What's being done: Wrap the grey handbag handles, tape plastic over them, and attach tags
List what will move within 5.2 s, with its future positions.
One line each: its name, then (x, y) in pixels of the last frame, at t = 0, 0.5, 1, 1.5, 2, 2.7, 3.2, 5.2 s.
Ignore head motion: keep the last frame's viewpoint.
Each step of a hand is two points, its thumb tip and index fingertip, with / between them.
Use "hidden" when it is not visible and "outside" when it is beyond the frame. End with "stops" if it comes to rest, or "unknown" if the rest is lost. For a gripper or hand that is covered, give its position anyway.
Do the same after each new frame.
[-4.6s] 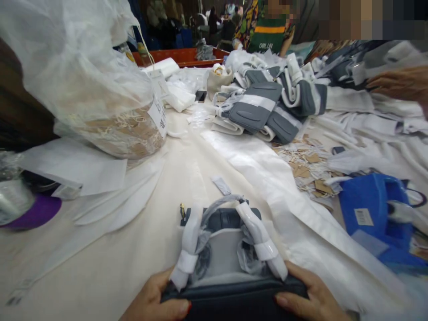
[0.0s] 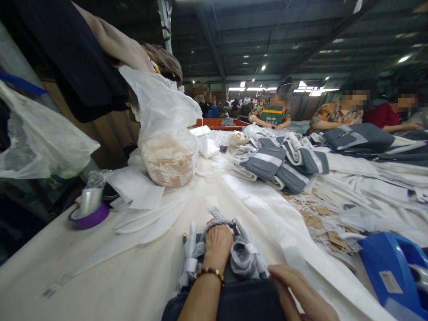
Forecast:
dark grey handbag: (224, 294) (215, 273) (224, 271) (225, 280) (239, 278) (234, 278) (230, 276) (228, 287)
translucent plastic strip: hidden hidden hidden hidden hidden (205, 204) (205, 204) (225, 222)
left hand: (227, 230)/(223, 228) (228, 231)/(233, 231) (226, 233)/(232, 235) (225, 233)/(231, 235) (225, 235)/(230, 237) (230, 237)/(234, 236) (226, 235)/(232, 232) (224, 226)/(225, 231)

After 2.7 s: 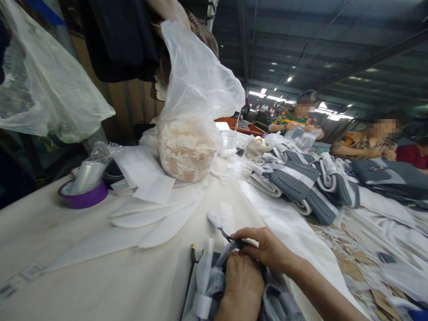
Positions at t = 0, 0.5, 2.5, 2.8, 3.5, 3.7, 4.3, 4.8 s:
dark grey handbag: (231, 301) (227, 298) (221, 309) stops
translucent plastic strip: (227, 217) (227, 217) (258, 250) (255, 243) (275, 255) outside outside outside
left hand: (250, 264)/(252, 262) (246, 261)/(249, 255) (254, 254)/(252, 259) (251, 253)/(242, 241) outside/(257, 312) outside/(258, 315) outside outside
right hand: (243, 249)/(230, 240) (228, 242)/(217, 237) (254, 285)/(252, 259) (249, 257)/(243, 268) (264, 261)/(268, 282) outside unknown

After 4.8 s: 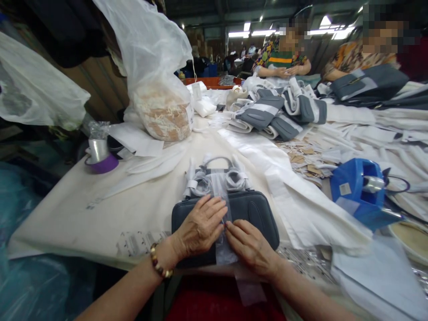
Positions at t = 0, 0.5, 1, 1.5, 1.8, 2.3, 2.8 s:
left hand: (220, 222)/(229, 209) (230, 271)/(231, 222) (225, 260)/(230, 223) (222, 249)/(230, 221) (218, 245)/(228, 218) (214, 243)/(227, 219) (213, 245)/(227, 221)
right hand: (229, 239)/(224, 239) (262, 213)/(266, 197) (259, 300)/(242, 283) (228, 303)/(221, 302) (216, 307)/(214, 308) (221, 298)/(215, 303) (214, 296)/(214, 302)

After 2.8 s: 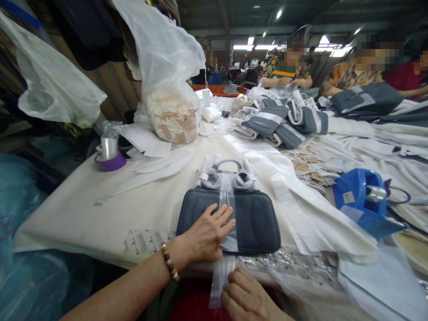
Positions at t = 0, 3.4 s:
translucent plastic strip: (227, 227) (226, 212)
left hand: (221, 247)/(235, 223) (221, 234)/(232, 227)

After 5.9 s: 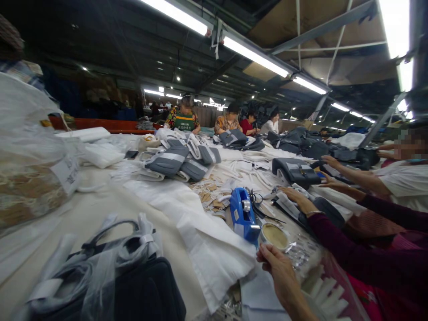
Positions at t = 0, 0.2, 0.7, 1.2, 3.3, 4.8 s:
dark grey handbag: (110, 290) (110, 290) (110, 290) (110, 290) (121, 312) (124, 272)
piece of clear tape: (259, 249) (264, 242) outside outside hidden hidden
right hand: (262, 246)/(260, 254) (262, 244)/(262, 253) outside outside (168, 277)/(174, 252) (213, 194)/(215, 192)

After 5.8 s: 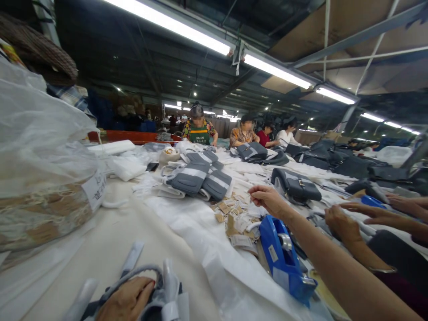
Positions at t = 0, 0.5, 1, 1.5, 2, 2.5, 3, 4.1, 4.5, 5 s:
brown hang tag with string: (254, 214) (251, 256) outside outside outside outside hidden outside outside outside
left hand: (151, 282)/(156, 288) (179, 277)/(185, 264) outside/(206, 316) outside outside outside outside outside outside (235, 318)/outside
right hand: (251, 196)/(249, 195) (249, 225)/(243, 221) outside outside outside outside outside outside outside outside/(233, 310)

